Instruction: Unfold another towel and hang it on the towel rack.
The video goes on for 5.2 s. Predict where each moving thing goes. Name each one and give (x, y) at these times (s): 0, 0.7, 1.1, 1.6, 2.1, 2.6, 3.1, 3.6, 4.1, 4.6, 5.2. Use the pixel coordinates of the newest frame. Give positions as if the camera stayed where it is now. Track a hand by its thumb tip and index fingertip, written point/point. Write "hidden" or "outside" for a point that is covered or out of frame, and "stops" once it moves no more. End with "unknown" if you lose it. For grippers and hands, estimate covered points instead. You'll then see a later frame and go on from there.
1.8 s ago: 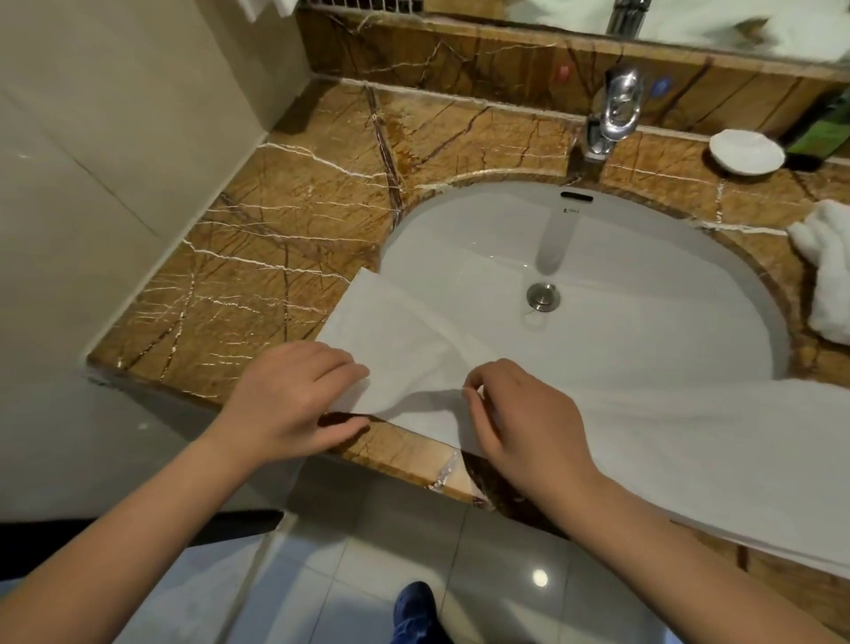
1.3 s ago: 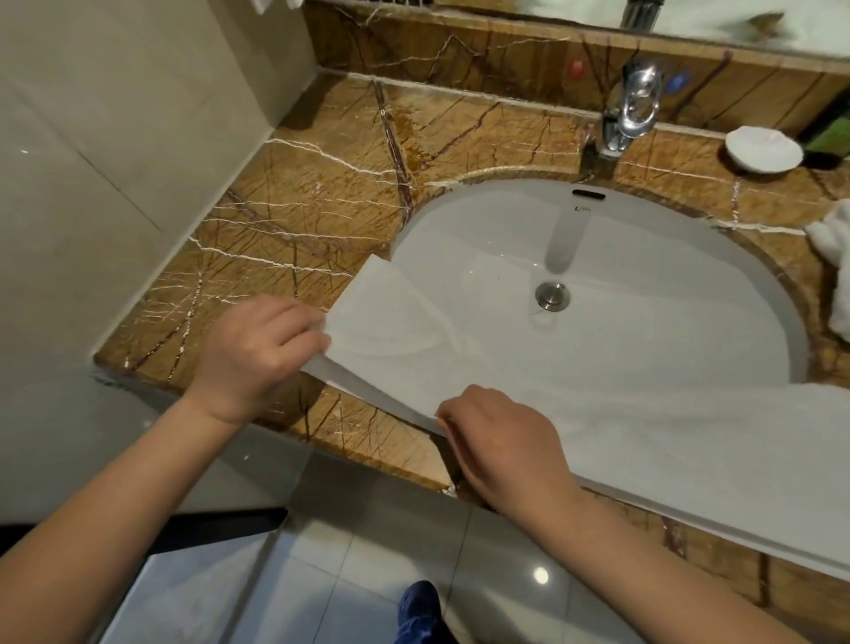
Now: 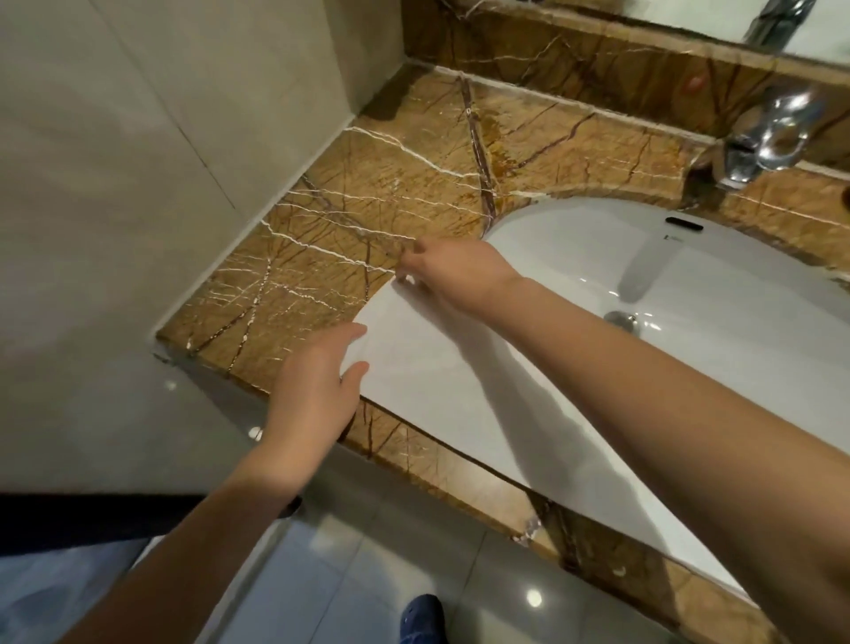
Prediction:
white hand towel: (651, 498) (586, 480) (535, 449) (626, 451) (632, 450) (645, 492) (696, 525) (688, 519) (663, 518) (726, 554) (787, 593)
left hand: (363, 358)/(362, 320) (333, 341)/(309, 349) (284, 332)/(270, 337) (431, 374)/(432, 360) (455, 428)/(444, 404) (510, 380)/(496, 332) (626, 462)/(611, 398) (676, 519)/(652, 454) (813, 600)/(790, 521) outside/(842, 524) outside
right hand: (411, 270)/(397, 257) (371, 255)/(368, 252) (344, 236)/(345, 228) (455, 348)/(463, 338) (591, 500)/(602, 494) outside (814, 537)/(834, 466) (728, 536)/(701, 498) outside outside outside

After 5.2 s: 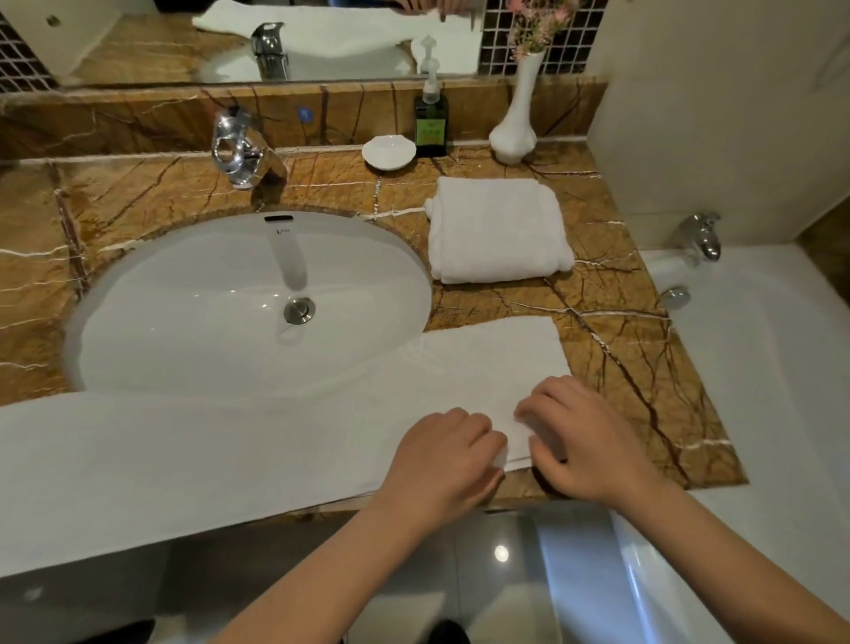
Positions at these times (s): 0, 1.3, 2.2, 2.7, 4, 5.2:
white hand towel: (272, 458) (287, 456) (287, 445) (279, 447) (256, 446) (194, 450)
left hand: (497, 469)/(486, 451) (420, 468)/(431, 472) (343, 490)/(359, 474) (248, 501)/(250, 496) (45, 521)/(71, 504) outside/(5, 420)
right hand: (529, 439)/(520, 417) (567, 462)/(562, 454) (469, 478)/(470, 474) (319, 488)/(320, 486) (173, 514)/(169, 505) (61, 452)/(74, 440)

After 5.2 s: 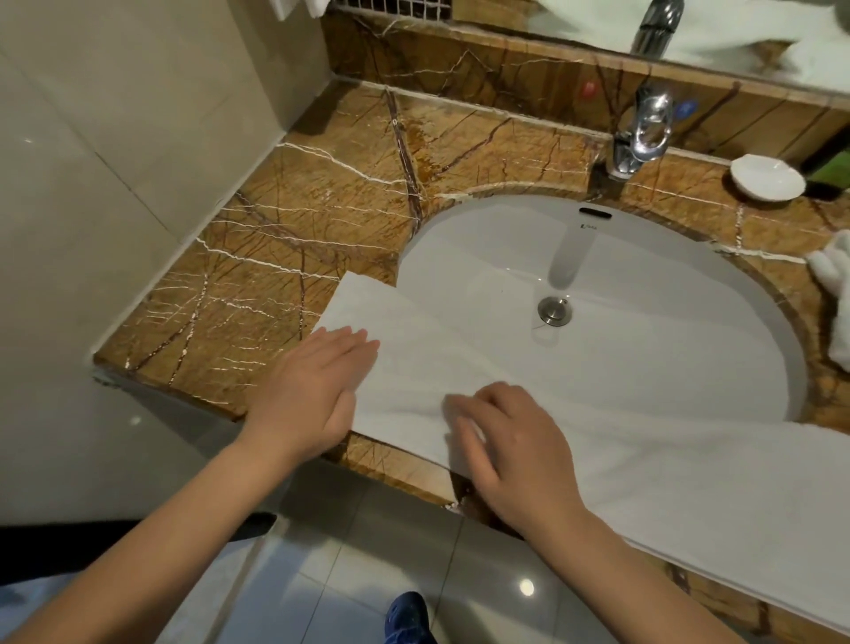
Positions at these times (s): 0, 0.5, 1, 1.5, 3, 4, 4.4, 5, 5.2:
white hand towel: (598, 475) (595, 497) (591, 482) (611, 486) (592, 483) (622, 502) (776, 518) outside outside
left hand: (347, 379)/(371, 345) (417, 374)/(421, 325) (472, 382)/(472, 336) (590, 440)/(584, 383) (582, 417)/(580, 406) (658, 446)/(624, 410) (768, 438)/(736, 429) outside outside
right hand: (462, 416)/(450, 400) (457, 449)/(487, 397) (700, 466)/(718, 426) (653, 467)/(656, 415) (809, 575)/(847, 561) (650, 563)/(637, 575) (843, 612)/(828, 599) outside unknown

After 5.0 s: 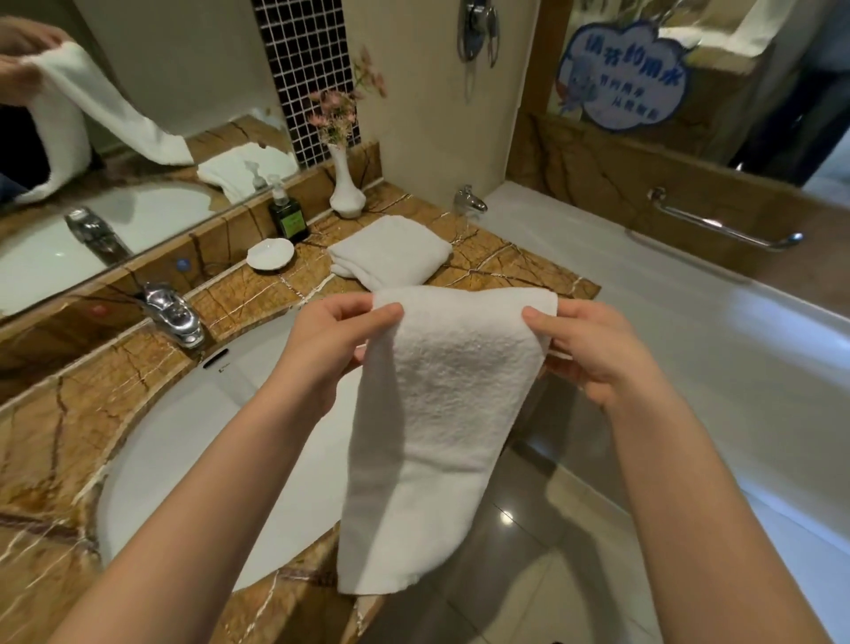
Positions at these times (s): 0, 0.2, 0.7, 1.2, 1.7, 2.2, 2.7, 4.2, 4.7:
white hand towel: (458, 325) (452, 285) (406, 200) (269, 130) outside outside hidden hidden hidden
left hand: (402, 308)/(405, 313) (394, 269)/(391, 278) (318, 167)/(324, 169) (160, 107)/(126, 60) outside unknown
right hand: (517, 312)/(513, 310) (514, 265)/(510, 250) (468, 180)/(456, 162) (311, 45)/(315, 81) outside outside unknown

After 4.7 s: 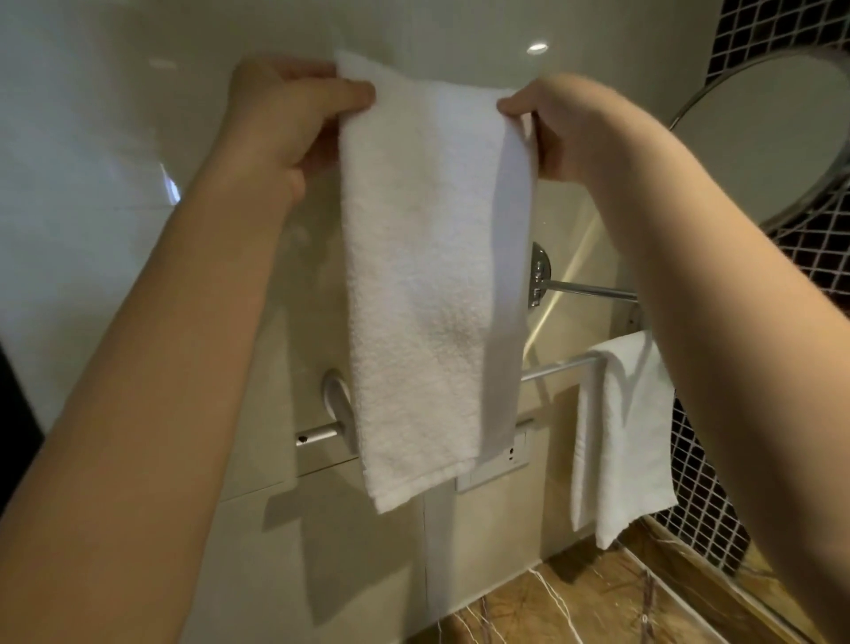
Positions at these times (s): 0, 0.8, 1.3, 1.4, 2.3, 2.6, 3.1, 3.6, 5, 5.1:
white hand towel: (436, 239) (445, 389) (439, 448) (440, 458) (446, 483) (451, 486) (450, 484) (446, 481) stops
left hand: (376, 100)/(370, 84) (394, 303)/(383, 292) (389, 368)/(373, 360) (391, 378)/(375, 376) (413, 401)/(405, 393) (396, 426)/(388, 411) (400, 450)/(398, 468) (403, 469)/(403, 478) (409, 544)/(403, 580) (408, 541)/(405, 566)
right hand: (495, 113)/(493, 114) (486, 289)/(488, 294) (476, 345)/(488, 345) (476, 353)/(491, 353) (451, 379)/(445, 376) (469, 386)/(474, 372) (490, 413)/(484, 415) (494, 428)/(483, 440) (495, 523)/(493, 521) (495, 524)/(492, 516)

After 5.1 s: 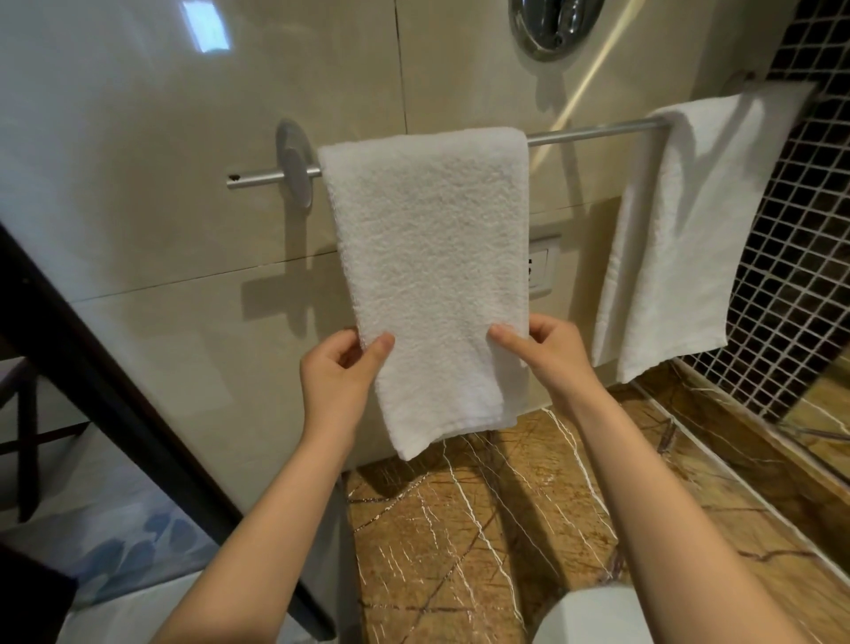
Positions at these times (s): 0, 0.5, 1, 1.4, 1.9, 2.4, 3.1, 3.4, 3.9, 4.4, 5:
white hand towel: (433, 272) (430, 267) (428, 269) (425, 269) (424, 269) (419, 260) (426, 256) (419, 253) (418, 254) (420, 255) (426, 275)
left hand: (388, 334)/(382, 355) (397, 369)/(395, 365) (407, 387)/(398, 379) (399, 391)/(388, 385) (413, 400)/(402, 388) (400, 417)/(381, 407) (411, 429)/(396, 445) (409, 428)/(387, 407) (408, 425)/(392, 442) (409, 429)/(403, 442) (389, 375)/(373, 350)
right hand: (491, 327)/(489, 322) (491, 351)/(489, 357) (485, 379)/(485, 374) (482, 389)/(482, 386) (492, 379)/(505, 369) (496, 401)/(501, 396) (502, 405)/(520, 411) (477, 410)/(496, 368) (485, 396)/(484, 386) (412, 446)/(409, 437) (407, 441)/(411, 435)

